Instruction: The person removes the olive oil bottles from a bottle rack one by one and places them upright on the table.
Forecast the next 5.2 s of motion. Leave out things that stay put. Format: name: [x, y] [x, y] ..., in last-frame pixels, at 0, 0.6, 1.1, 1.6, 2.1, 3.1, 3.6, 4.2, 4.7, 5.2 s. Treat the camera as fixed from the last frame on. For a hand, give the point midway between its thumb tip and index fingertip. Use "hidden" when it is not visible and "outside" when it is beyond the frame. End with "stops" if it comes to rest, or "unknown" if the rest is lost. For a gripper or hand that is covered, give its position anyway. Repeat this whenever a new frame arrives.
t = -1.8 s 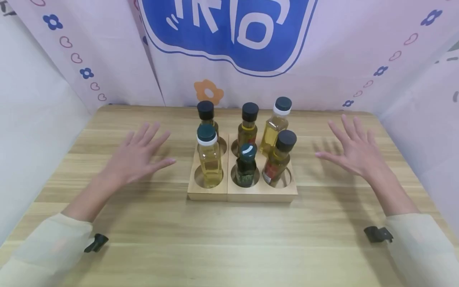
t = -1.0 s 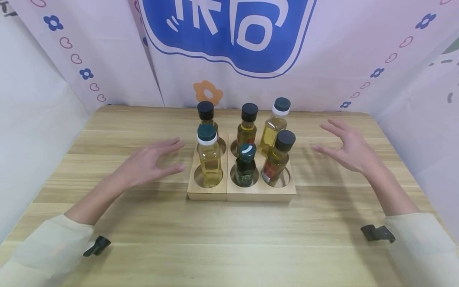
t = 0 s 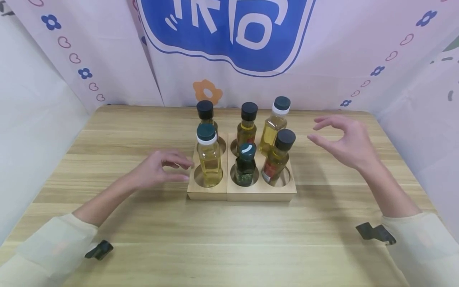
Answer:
black-capped oil bottle with red label: [277, 159] [277, 159] [277, 159] [277, 159] [277, 159] [279, 157] [283, 152] [295, 142] [306, 136] [309, 132]
right hand: [305, 132] [298, 127] [294, 125] [290, 126] [280, 139] [282, 137] [288, 125] [305, 110] [319, 101] [322, 97]

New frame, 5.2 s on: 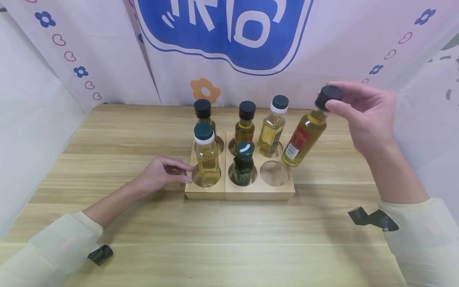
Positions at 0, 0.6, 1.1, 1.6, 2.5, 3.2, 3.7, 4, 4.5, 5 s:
black-capped oil bottle with red label: [308, 132] [312, 128] [315, 126] [316, 125] [312, 120] [311, 116] [316, 113] [321, 113] stops
right hand: [320, 96] [326, 93] [328, 91] [326, 93] [323, 91] [322, 87] [327, 84] stops

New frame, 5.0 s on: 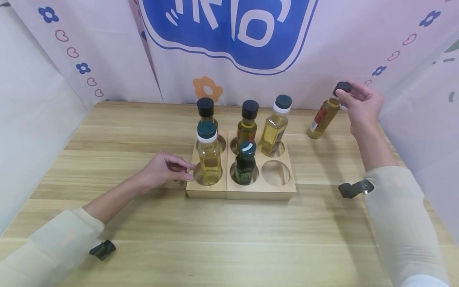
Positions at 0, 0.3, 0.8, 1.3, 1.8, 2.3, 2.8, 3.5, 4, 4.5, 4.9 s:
right hand: [332, 85] [334, 84] [342, 74] [332, 73] [319, 78] [303, 88] [294, 92] [278, 101] stops

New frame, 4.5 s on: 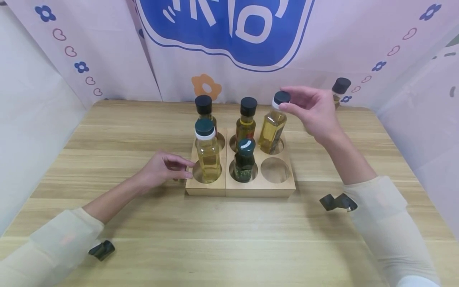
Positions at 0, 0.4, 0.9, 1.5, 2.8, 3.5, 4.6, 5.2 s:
clear square oil bottle with green cap and white collar: [273, 125] [273, 125] [274, 125] [279, 123] [283, 118] [288, 114] [301, 94] [302, 95]
right hand: [273, 99] [274, 98] [276, 96] [282, 92] [292, 80] [300, 72] [317, 52] [313, 57]

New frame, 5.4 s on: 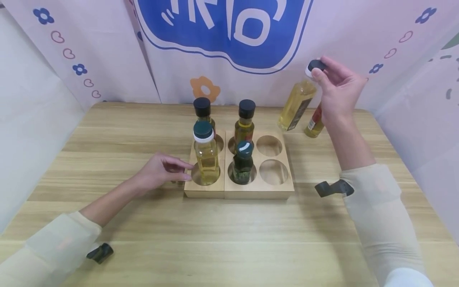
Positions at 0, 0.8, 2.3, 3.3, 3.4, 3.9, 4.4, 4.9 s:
clear square oil bottle with green cap and white collar: [299, 100] [297, 106] [295, 109] [294, 108] [294, 108] [292, 111] stops
right hand: [310, 63] [304, 71] [301, 76] [301, 76] [301, 76] [302, 73] [302, 68] [291, 74]

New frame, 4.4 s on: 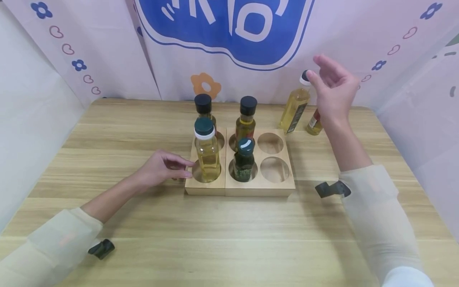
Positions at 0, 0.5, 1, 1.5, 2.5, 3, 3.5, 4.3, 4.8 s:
right hand: [305, 64] [294, 71] [277, 86] [266, 105] [243, 136] [237, 146] [236, 148] [238, 148] [238, 140]

